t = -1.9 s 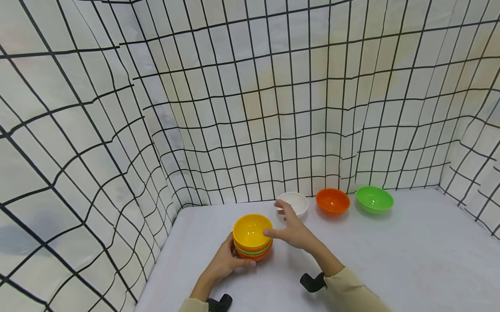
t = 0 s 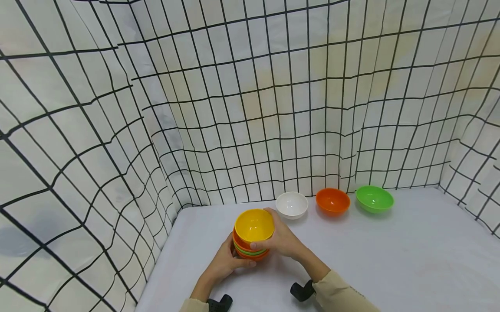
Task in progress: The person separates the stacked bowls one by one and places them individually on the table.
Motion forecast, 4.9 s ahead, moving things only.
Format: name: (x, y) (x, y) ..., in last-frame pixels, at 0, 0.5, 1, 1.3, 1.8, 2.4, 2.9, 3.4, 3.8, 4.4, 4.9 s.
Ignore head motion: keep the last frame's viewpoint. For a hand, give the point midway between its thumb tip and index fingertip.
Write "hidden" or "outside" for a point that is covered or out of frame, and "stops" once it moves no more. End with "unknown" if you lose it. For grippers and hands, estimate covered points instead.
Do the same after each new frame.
yellow bowl: (255, 226) (261, 217) (269, 211) (274, 209) (295, 213) (328, 221) (357, 228) (378, 230) (390, 230) (399, 228) (400, 227)
right hand: (247, 224) (253, 216) (261, 209) (267, 207) (287, 212) (319, 219) (347, 225) (372, 228) (383, 228) (393, 226) (394, 224)

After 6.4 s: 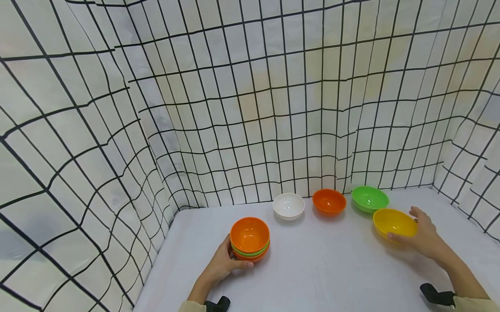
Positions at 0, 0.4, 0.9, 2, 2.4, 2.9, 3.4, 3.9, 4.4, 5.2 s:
orange bowl: (250, 235) (250, 235) (250, 235) (250, 235) (250, 235) (251, 233) (261, 220) (271, 212) (277, 209) (307, 223)
right hand: (390, 217) (361, 212) (296, 226) (245, 233) (244, 233) (243, 231) (252, 219) (263, 210) (269, 208) (299, 222)

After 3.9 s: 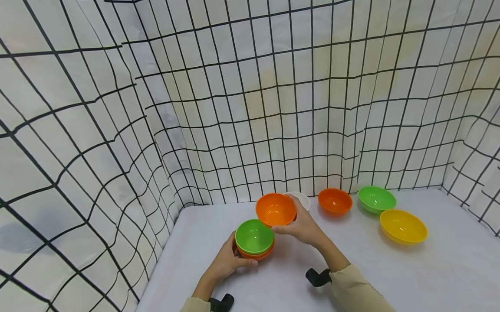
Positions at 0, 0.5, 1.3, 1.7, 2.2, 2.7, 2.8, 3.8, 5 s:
orange bowl: (276, 211) (282, 208) (312, 223) (329, 229) (340, 231) (345, 231) stops
right hand: (268, 209) (274, 206) (304, 221) (321, 225) (332, 228) (338, 229) stops

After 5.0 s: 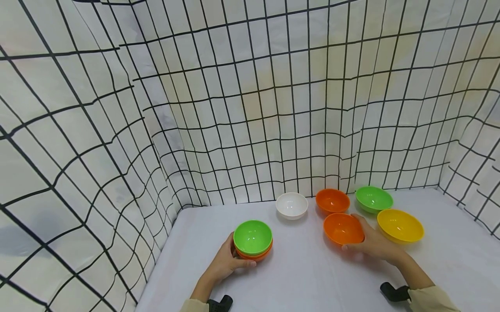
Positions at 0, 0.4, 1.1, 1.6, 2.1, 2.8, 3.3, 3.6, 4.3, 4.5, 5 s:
green bowl: (252, 237) (252, 237) (252, 237) (252, 237) (252, 237) (253, 238) (253, 237) (253, 237) (257, 229) (260, 227) (265, 222)
right hand: (336, 228) (337, 227) (321, 221) (281, 230) (254, 235) (246, 235) (246, 235) (246, 235) (249, 229) (251, 226) (257, 220)

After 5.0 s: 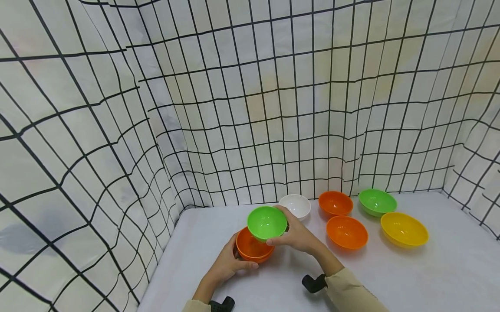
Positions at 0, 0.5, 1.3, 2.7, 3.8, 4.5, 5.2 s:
green bowl: (267, 224) (272, 220) (286, 216) (294, 236) (296, 236) (297, 235) (300, 233)
right hand: (259, 222) (264, 219) (278, 215) (285, 234) (289, 235) (289, 234) (288, 231)

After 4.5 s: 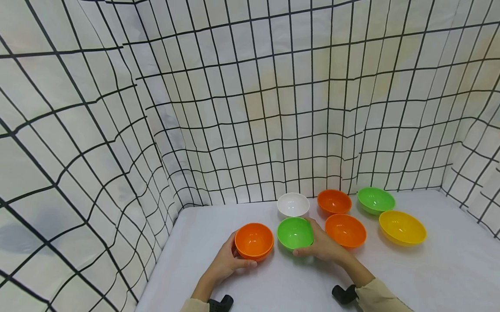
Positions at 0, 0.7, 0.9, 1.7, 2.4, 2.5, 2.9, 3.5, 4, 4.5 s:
orange bowl: (254, 240) (254, 240) (254, 240) (254, 240) (253, 241) (253, 241) (253, 240) (254, 236) (256, 227) (259, 224)
right hand: (288, 232) (286, 230) (282, 229) (252, 233) (247, 237) (247, 238) (247, 240) (246, 236) (248, 226) (253, 223)

